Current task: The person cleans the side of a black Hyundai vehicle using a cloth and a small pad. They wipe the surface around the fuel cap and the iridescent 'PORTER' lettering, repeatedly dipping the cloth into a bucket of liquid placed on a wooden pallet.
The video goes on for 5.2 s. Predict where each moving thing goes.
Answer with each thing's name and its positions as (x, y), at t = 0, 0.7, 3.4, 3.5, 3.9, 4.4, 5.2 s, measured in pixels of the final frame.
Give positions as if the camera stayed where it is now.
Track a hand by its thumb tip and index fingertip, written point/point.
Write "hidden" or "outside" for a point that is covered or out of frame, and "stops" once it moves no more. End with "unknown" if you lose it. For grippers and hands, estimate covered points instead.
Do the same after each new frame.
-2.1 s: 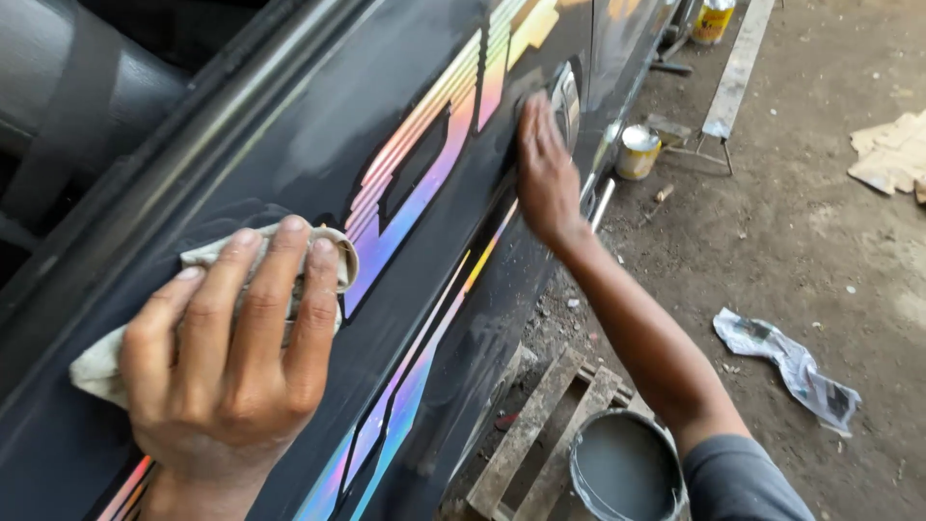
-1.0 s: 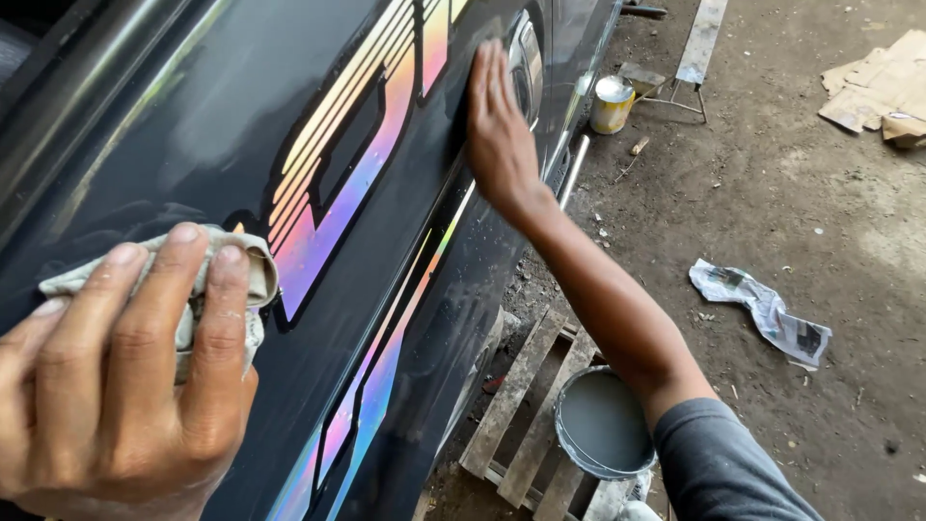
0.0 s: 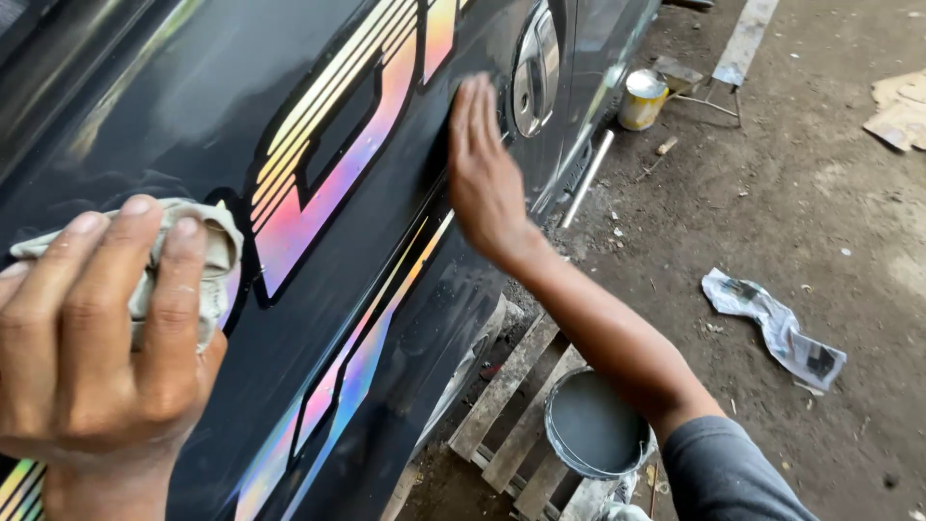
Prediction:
crumpled off-white cloth: (162, 263) (497, 86) outside outside outside outside outside
small gray-green sanding pad: (469, 93) hidden hidden hidden (448, 40) (128, 310) (266, 154)
left hand: (176, 253)/(189, 226) (551, 62)/(555, 40) outside outside outside outside outside
right hand: (501, 156)/(467, 84) (669, 443)/(652, 415) unknown

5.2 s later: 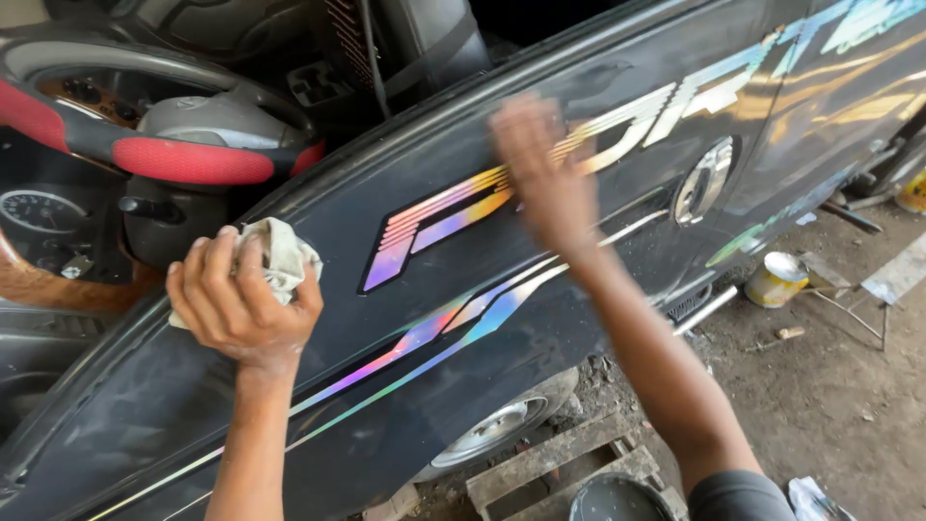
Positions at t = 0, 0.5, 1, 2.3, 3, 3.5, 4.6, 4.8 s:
small gray-green sanding pad: (521, 127) (569, 123) (436, 196) (512, 153) (593, 132) (586, 128) (389, 195) (550, 80)
left hand: (302, 257)/(251, 237) (301, 254)/(253, 237) (310, 253)/(258, 238) (305, 266)/(254, 234) (305, 259)/(256, 231) (303, 262)/(250, 228) (297, 248)/(244, 233) (285, 242)/(238, 229)
right hand: (515, 191)/(476, 132) (540, 171)/(525, 115) (467, 224)/(453, 167) (528, 185)/(498, 140) (596, 177)/(567, 119) (611, 179)/(608, 106) (443, 214)/(402, 148) (524, 138)/(528, 70)

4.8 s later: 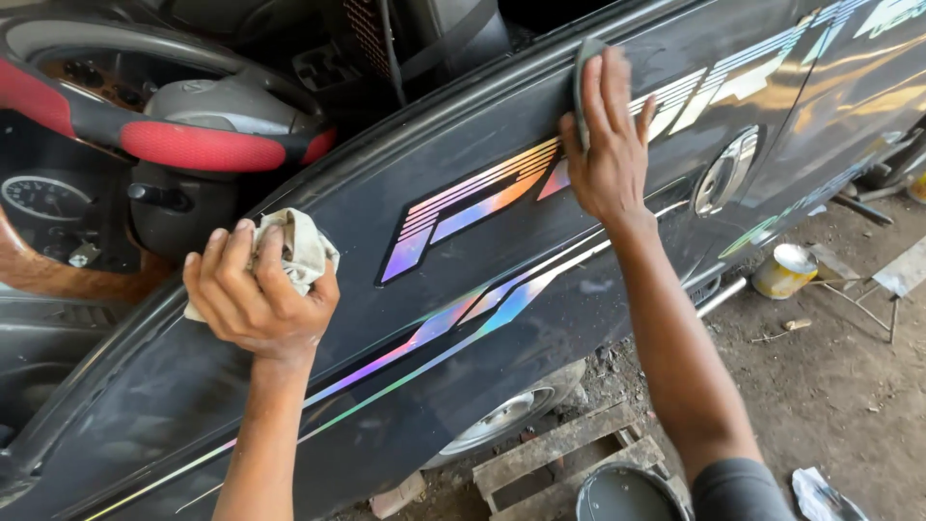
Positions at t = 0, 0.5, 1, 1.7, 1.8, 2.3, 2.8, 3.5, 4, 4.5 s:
crumpled off-white cloth: (285, 253) (285, 263) (295, 242) (292, 230) (297, 232) (292, 230) (284, 222) (247, 224) (264, 221) (253, 232)
small gray-green sanding pad: (587, 84) (490, 121) (444, 207) (586, 159) (519, 201) (638, 129) (727, 76) (743, 85) (624, 104) (749, 31)
left hand: (316, 243)/(270, 228) (325, 245)/(270, 231) (314, 237)/(258, 208) (340, 222)/(267, 198) (337, 223)/(271, 198) (324, 233)/(269, 209) (305, 232)/(260, 209) (267, 241)/(236, 224) (277, 240)/(246, 207) (269, 246)/(238, 214)
right hand: (556, 142)/(566, 73) (498, 186)/(495, 102) (491, 225)/(489, 152) (593, 204)/(589, 137) (562, 223)/(543, 165) (644, 176)/(654, 101) (707, 132)/(717, 62) (715, 126)/(736, 67) (679, 127)/(682, 62) (744, 89)/(759, 6)

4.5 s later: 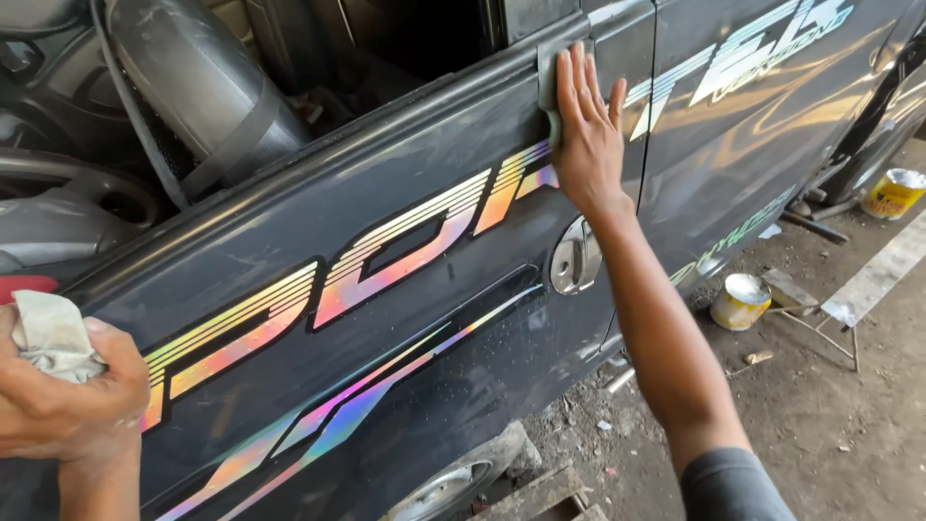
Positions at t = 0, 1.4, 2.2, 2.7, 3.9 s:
small gray-green sanding pad: (554, 81) (562, 94) (535, 77) (445, 139) (448, 138)
left hand: (80, 349)/(29, 327) (80, 366)/(64, 375) (73, 361)/(46, 368) (88, 354)/(39, 330) (89, 347)/(38, 331)
right hand: (568, 132)/(553, 60) (542, 130)/(574, 81) (521, 114)/(546, 58) (451, 174)/(476, 116) (490, 171)/(487, 106)

